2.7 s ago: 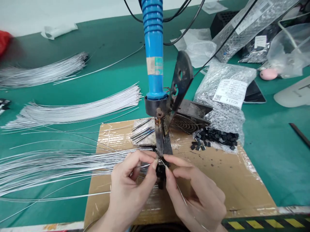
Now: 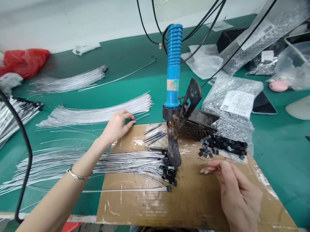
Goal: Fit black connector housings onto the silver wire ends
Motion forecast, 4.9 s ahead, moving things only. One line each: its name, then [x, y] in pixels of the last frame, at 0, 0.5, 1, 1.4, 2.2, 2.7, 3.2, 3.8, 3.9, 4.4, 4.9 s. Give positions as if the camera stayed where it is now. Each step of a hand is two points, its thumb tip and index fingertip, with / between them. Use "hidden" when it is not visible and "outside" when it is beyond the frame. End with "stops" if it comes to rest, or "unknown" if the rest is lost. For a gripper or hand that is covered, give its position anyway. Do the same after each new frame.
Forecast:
thin solder wire: [219, 168] [218, 171] [219, 176] [195, 205] [203, 209] [201, 203] [203, 199] [203, 196] [203, 195] [203, 195] [203, 191]
pair of silver-white wires: [94, 130] [88, 133] [81, 160] [102, 167] [110, 169] [111, 171] [112, 169] stops
left hand: [136, 121]/[135, 120] [128, 119]/[129, 121] [128, 163]/[130, 166] [147, 183]/[143, 198] [167, 191]/[171, 200] [168, 181]/[168, 194] [166, 177]/[167, 188] [166, 177]/[167, 187] [166, 177]/[167, 188] [166, 179]/[166, 192] [167, 178]/[166, 191]
right hand: [221, 164]/[209, 165] [220, 164]/[210, 168] [229, 172]/[209, 173] [172, 198]/[179, 211] [173, 191]/[179, 204] [185, 182]/[175, 192] [174, 179]/[168, 178] [174, 180]/[168, 179] [173, 181]/[168, 180] [173, 180]/[169, 184] [175, 179]/[170, 185]

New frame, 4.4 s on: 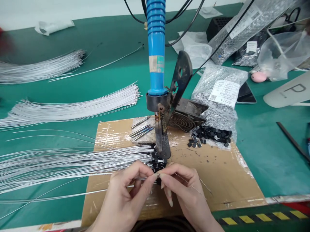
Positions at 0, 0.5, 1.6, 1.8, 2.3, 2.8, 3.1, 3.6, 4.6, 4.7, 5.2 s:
thin solder wire: [191, 186] [191, 183] [191, 186] [191, 185] [192, 185] [193, 185] [191, 186] [222, 176] [224, 181] [224, 184] [195, 185]
pair of silver-white wires: [92, 171] [93, 171] [92, 181] [92, 180] [92, 176] [92, 175] [92, 177] [92, 179] [92, 177] [92, 176] [96, 172]
small black connector housing: hidden hidden hidden hidden hidden hidden hidden [195, 146] [193, 150] [190, 158] [163, 170]
left hand: [155, 175]/[154, 188] [155, 173]/[154, 187] [153, 171]/[154, 178] [154, 172]/[156, 178] [153, 173]/[156, 181] [154, 173]/[156, 182] [153, 172]/[155, 179] [153, 169]/[154, 169] [154, 169]/[155, 177] [154, 168]/[154, 176] [160, 170]/[160, 179]
right hand: [162, 176]/[158, 180] [163, 174]/[158, 181] [162, 173]/[158, 173] [161, 173]/[158, 175] [163, 173]/[160, 178] [164, 171]/[160, 180] [164, 170]/[159, 176] [199, 153]/[194, 149] [197, 154]/[195, 154] [191, 157]/[191, 158] [166, 167]/[162, 167]

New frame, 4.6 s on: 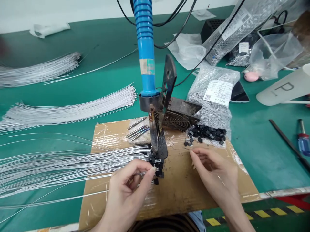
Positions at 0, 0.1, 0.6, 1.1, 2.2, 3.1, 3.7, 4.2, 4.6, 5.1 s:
thin solder wire: [219, 179] [218, 181] [190, 183] [190, 186] [181, 180] [180, 181] [179, 181] [178, 182] [176, 181] [176, 181]
pair of silver-white wires: [89, 179] [89, 178] [92, 174] [93, 172] [92, 167] [91, 166] [88, 168] stops
small black connector housing: [189, 149] [186, 157] [160, 169] [159, 169] [155, 157] stops
left hand: [151, 168]/[152, 176] [150, 168]/[151, 176] [156, 169]/[156, 179] [158, 169]/[156, 178] [153, 155]/[152, 164] stops
right hand: [193, 153]/[191, 153] [188, 156]/[187, 157] [162, 166]/[158, 166] [161, 166]/[157, 168] [172, 164]/[173, 174] [169, 165]/[173, 176] [168, 166]/[172, 176] [167, 169]/[171, 176] stops

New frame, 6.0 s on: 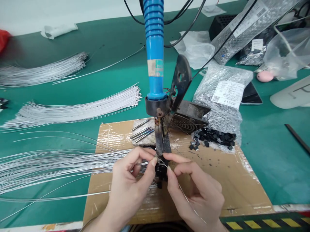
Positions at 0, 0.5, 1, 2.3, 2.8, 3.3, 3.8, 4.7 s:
thin solder wire: [183, 193] [184, 194] [182, 194] [182, 195] [182, 195] [206, 183] [216, 180] [229, 182]
left hand: [156, 159]/[157, 165] [154, 159]/[156, 165] [156, 159]/[157, 166] [155, 160]/[157, 167] [155, 161]/[157, 168] [147, 163]/[150, 167] [115, 123]/[118, 120] [96, 137]/[97, 137]
right hand: [172, 172]/[173, 181] [172, 172]/[173, 181] [171, 171]/[171, 179] [172, 169]/[170, 177] [171, 169]/[169, 177] [191, 158]/[193, 164] [203, 154]/[205, 161] [219, 155]/[215, 158]

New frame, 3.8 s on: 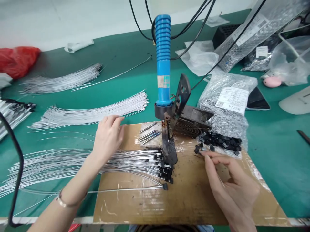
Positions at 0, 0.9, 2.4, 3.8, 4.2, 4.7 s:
thin solder wire: [222, 183] [235, 186] [205, 196] [198, 193] [198, 191] [198, 189]
pair of silver-white wires: hidden [71, 137] [105, 168] [107, 170] stops
left hand: [125, 126]/[127, 123] [109, 138]/[110, 138] [161, 177]/[158, 190] [165, 175]/[162, 187] stops
right hand: [208, 158]/[210, 164] [224, 158]/[220, 162] [190, 174]/[182, 184] [169, 177]/[165, 181] [170, 180]/[167, 186] [170, 179]/[166, 185]

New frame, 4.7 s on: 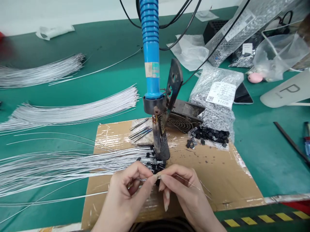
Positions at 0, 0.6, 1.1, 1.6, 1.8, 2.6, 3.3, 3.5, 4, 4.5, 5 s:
thin solder wire: [190, 184] [190, 185] [189, 185] [189, 186] [191, 184] [192, 182] [190, 187] [214, 180] [225, 182] [221, 181] [204, 182]
pair of silver-white wires: [91, 174] [91, 175] [89, 181] [90, 181] [90, 177] [90, 176] [90, 180] [90, 181] [90, 179] [88, 179] [91, 177]
small black connector housing: hidden hidden hidden hidden hidden hidden hidden [192, 146] [192, 149] [191, 151] [170, 162]
left hand: [156, 175]/[153, 187] [154, 172]/[155, 183] [153, 171]/[152, 180] [153, 172]/[155, 181] [153, 174]/[154, 183] [152, 175]/[153, 184] [153, 172]/[154, 179] [152, 170]/[152, 174] [151, 170]/[153, 174] [150, 170]/[152, 176] [153, 170]/[153, 177]
right hand: [163, 176]/[159, 183] [163, 173]/[159, 178] [163, 172]/[158, 174] [162, 174]/[159, 177] [162, 174]/[160, 180] [164, 173]/[161, 181] [165, 172]/[159, 176] [187, 158]/[184, 154] [195, 151]/[194, 150] [195, 153]/[193, 152] [173, 162]/[172, 162]

